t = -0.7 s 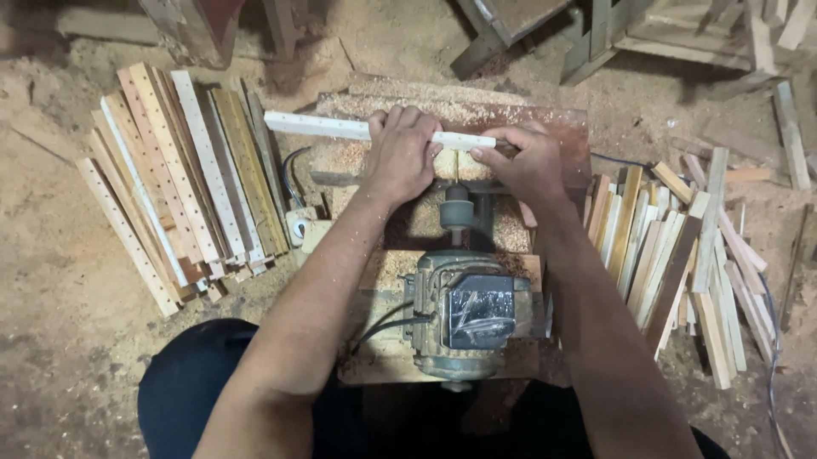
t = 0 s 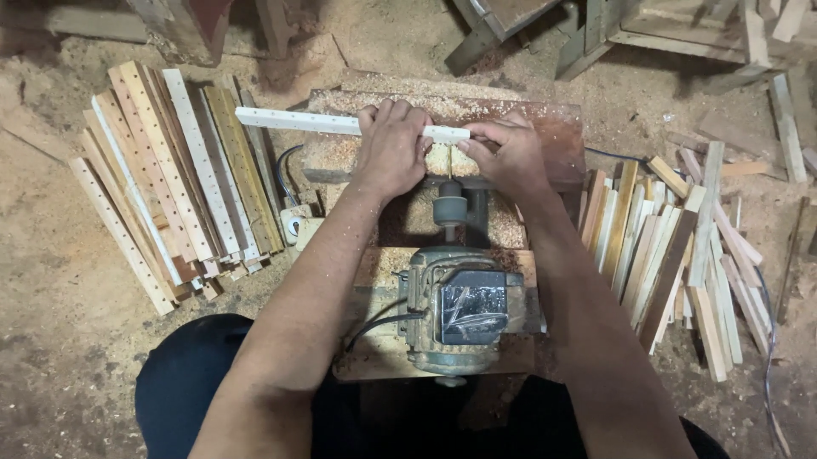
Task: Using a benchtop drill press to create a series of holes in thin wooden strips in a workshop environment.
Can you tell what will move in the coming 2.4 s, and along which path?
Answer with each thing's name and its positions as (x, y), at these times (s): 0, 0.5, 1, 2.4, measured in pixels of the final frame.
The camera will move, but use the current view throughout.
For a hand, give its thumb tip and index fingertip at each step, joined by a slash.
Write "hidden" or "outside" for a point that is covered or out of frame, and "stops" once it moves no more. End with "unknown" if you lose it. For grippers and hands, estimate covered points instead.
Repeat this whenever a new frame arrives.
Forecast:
white wooden strip with drilled holes: (352, 125) (353, 128) (346, 140) (180, 157)
left hand: (430, 144)/(425, 137) (432, 146)/(426, 141) (335, 168)/(336, 153) (230, 159)/(244, 166)
right hand: (463, 146)/(465, 133) (464, 150)/(467, 137) (432, 148)/(433, 133) (209, 184)/(209, 189)

